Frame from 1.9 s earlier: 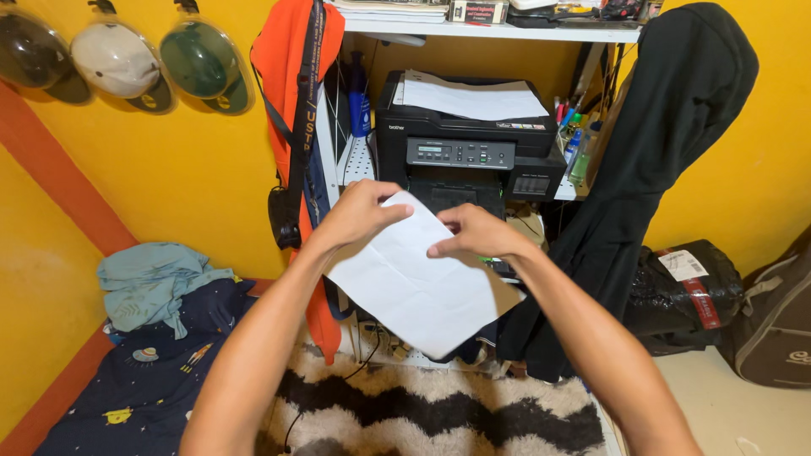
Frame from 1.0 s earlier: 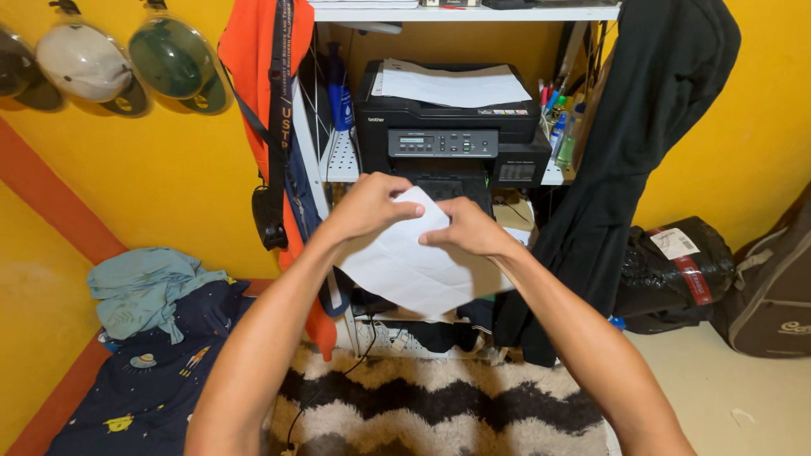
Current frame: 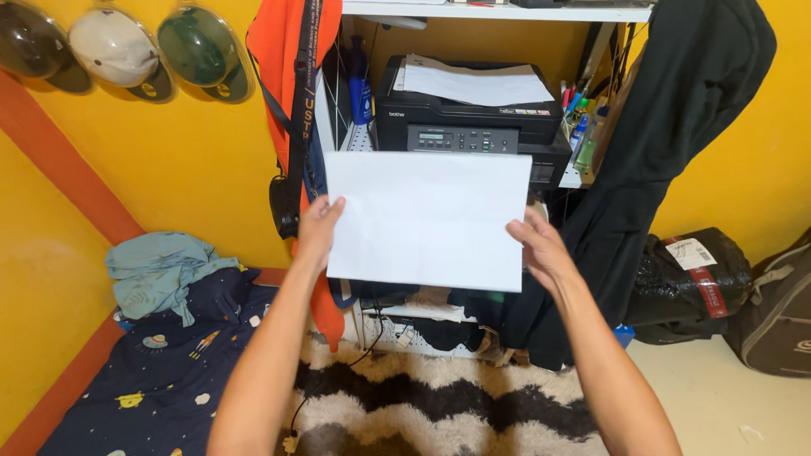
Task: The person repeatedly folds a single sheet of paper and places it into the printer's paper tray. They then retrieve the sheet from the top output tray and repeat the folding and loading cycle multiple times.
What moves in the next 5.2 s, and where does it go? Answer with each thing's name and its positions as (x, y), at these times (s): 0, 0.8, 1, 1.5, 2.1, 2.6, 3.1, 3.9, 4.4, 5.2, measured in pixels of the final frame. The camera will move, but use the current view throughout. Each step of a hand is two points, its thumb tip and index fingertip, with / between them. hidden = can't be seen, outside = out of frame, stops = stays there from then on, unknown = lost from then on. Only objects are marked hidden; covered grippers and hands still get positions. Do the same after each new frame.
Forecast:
plain white creased paper sheet: (427, 220) (425, 240) (435, 228) (423, 220) (410, 254) (448, 297) (456, 309) (457, 284) (452, 262) (453, 256)
left hand: (342, 199)/(347, 200) (355, 236)/(355, 228) (365, 233)/(365, 228) (352, 213)/(353, 200) (376, 214)/(376, 210) (405, 284)/(403, 295) (405, 279)/(416, 292) (405, 264)/(408, 275) (404, 251)/(407, 262) (398, 282)/(399, 263)
right hand: (511, 224)/(510, 206) (500, 236)/(502, 229) (513, 220)/(515, 216) (529, 237)/(529, 228) (456, 251)/(455, 243) (490, 273)/(482, 275) (513, 269)/(500, 277) (499, 272)/(490, 277) (502, 278)/(516, 264) (506, 286)/(506, 268)

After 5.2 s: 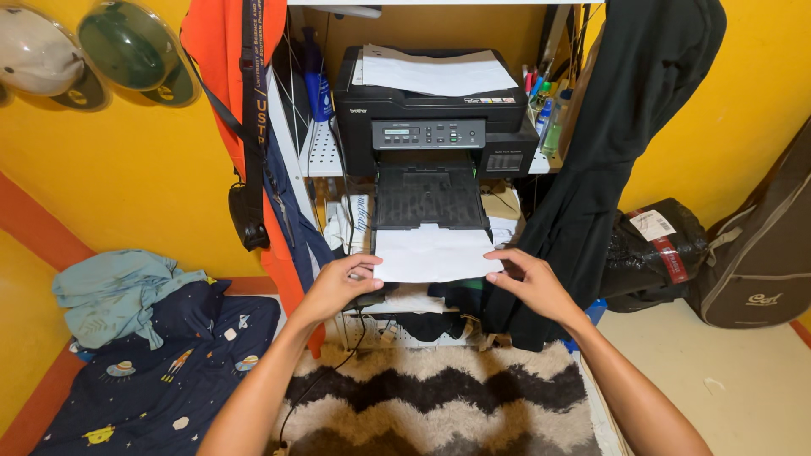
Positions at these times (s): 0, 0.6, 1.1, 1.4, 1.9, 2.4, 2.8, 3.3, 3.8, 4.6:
plain white creased paper sheet: (433, 251) (429, 234) (425, 234) (425, 233) (432, 233) stops
left hand: (380, 283)/(379, 263) (382, 236)/(378, 232) (383, 235)/(380, 234) (385, 238)/(381, 239) (392, 243)/(390, 244) (395, 233)/(390, 233) (378, 174)/(386, 165) (387, 97)/(375, 75) (376, 85)/(374, 84) (368, 91)/(370, 82)
right hand: (490, 277)/(487, 259) (476, 239)/(480, 235) (474, 237)/(480, 233) (476, 240)/(476, 235) (471, 242)/(471, 241) (467, 238)/(472, 234) (466, 182)/(463, 173) (467, 108)/(469, 90) (456, 100)/(454, 87) (457, 99)/(455, 102)

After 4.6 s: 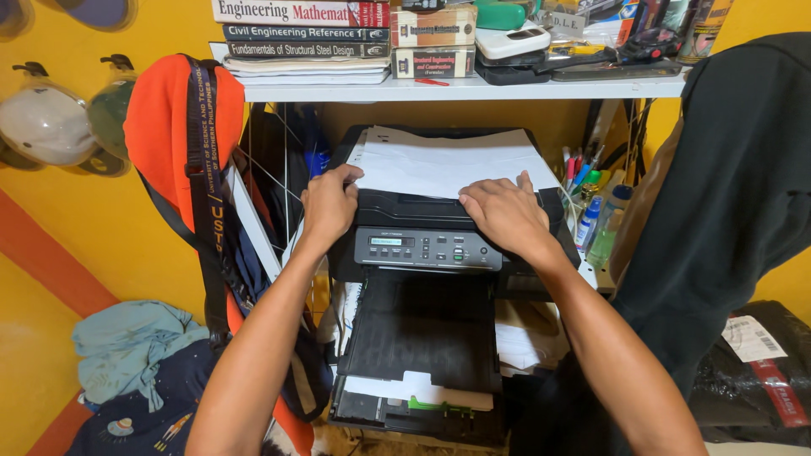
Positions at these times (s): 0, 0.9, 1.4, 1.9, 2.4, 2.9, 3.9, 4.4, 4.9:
white paper sheet with black ink marks: (450, 166) (452, 165) (447, 164) (414, 239) (309, 323) (301, 444) (346, 448) (351, 373) (381, 391)
left hand: (353, 185)/(358, 172) (364, 173)/(368, 166) (360, 179)/(356, 172) (312, 234)/(329, 231) (229, 327)/(250, 311) (150, 421)/(169, 393) (242, 420)/(253, 397) (228, 373)/(243, 356) (242, 455)/(260, 387)
right hand: (464, 199)/(466, 198) (463, 200)/(463, 195) (476, 200)/(473, 191) (435, 299)/(421, 291) (337, 377)/(352, 312) outside/(307, 436) outside/(386, 455) outside/(451, 427) (450, 437)/(466, 427)

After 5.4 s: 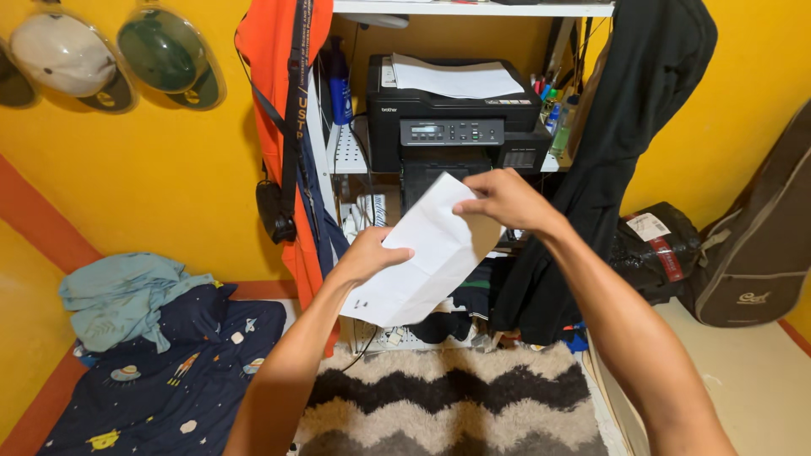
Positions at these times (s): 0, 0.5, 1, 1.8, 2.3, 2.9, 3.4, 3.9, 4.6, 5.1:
white paper sheet with black ink marks: (424, 253) (449, 240) (436, 225) (432, 268) (432, 234) (449, 238) (454, 223) (469, 233) (451, 234) (454, 241)
left hand: (410, 257)/(410, 249) (363, 254)/(366, 242) (360, 219)/(359, 220) (410, 226)/(408, 219) (394, 226)/(391, 221) (400, 220)/(392, 219) (421, 214)/(419, 214) (427, 229)/(423, 224) (424, 240)/(417, 239) (423, 239)/(414, 240)
right hand: (455, 209)/(457, 200) (510, 179)/(513, 180) (520, 215)/(518, 204) (454, 224)/(452, 218) (495, 230)/(489, 209) (508, 199)/(510, 199) (537, 192)/(529, 177) (501, 224)/(495, 216) (498, 232)/(497, 225) (485, 240)/(483, 224)

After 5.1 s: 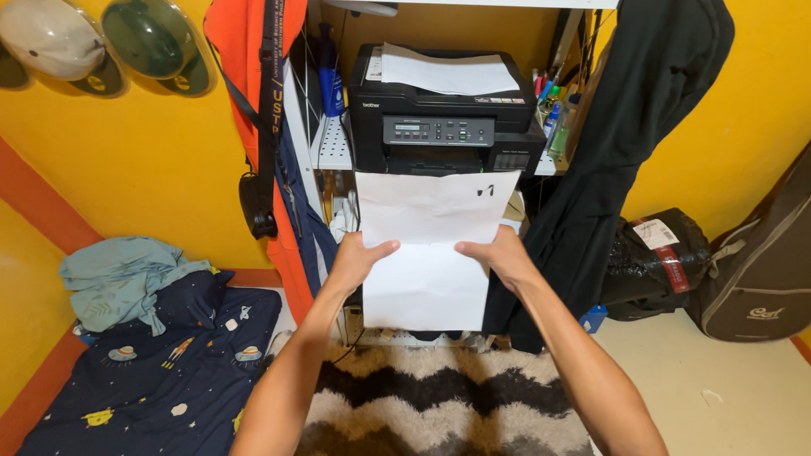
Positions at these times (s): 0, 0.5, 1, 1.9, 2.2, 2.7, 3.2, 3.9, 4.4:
white paper sheet with black ink marks: (430, 248) (427, 231) (424, 233) (436, 256) (448, 262) (429, 244) (401, 227) (419, 208) (450, 213)
left hand: (396, 244)/(390, 244) (389, 239)/(386, 235) (399, 237)/(392, 221) (389, 237)/(387, 237) (385, 235)/(381, 210) (387, 202)/(388, 196) (328, 197)/(329, 193) (351, 255)/(354, 249) (359, 260)/(364, 261)
right hand: (461, 249)/(462, 231) (469, 239)/(466, 227) (462, 237)/(458, 230) (472, 226)/(471, 220) (469, 232)/(466, 222) (445, 234)/(447, 220) (520, 206)/(519, 199) (477, 230)/(480, 219) (490, 229)/(492, 218)

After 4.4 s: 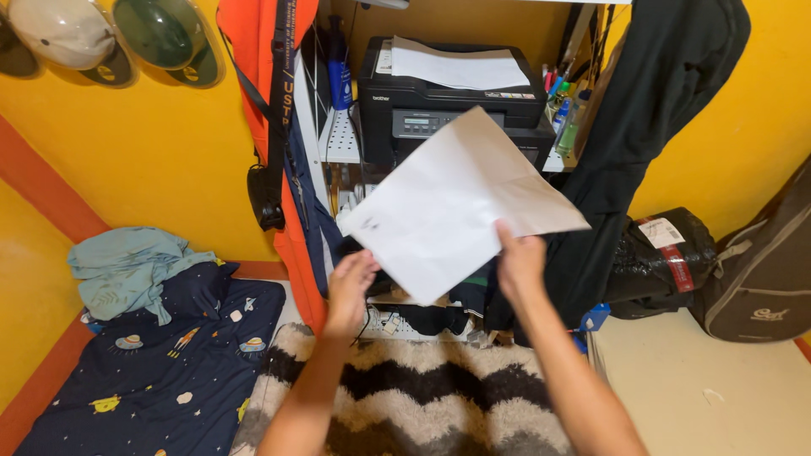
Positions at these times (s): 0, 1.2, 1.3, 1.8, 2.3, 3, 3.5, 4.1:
white paper sheet with black ink marks: (459, 208) (442, 300) (445, 294) (448, 283) (438, 283) (452, 275) (451, 259) (444, 246)
left hand: (367, 255)/(371, 256) (390, 266)/(387, 256) (393, 257)/(395, 249) (397, 241)/(398, 232) (392, 263)/(394, 271) (400, 256)/(403, 263) (397, 250)/(383, 245) (395, 267)/(395, 261)
right hand: (498, 224)/(500, 213) (496, 281)/(503, 264) (500, 276)/(500, 264) (500, 259)/(497, 253) (490, 248)/(487, 247) (491, 271)/(505, 263) (493, 256)/(505, 245) (499, 271)/(496, 266)

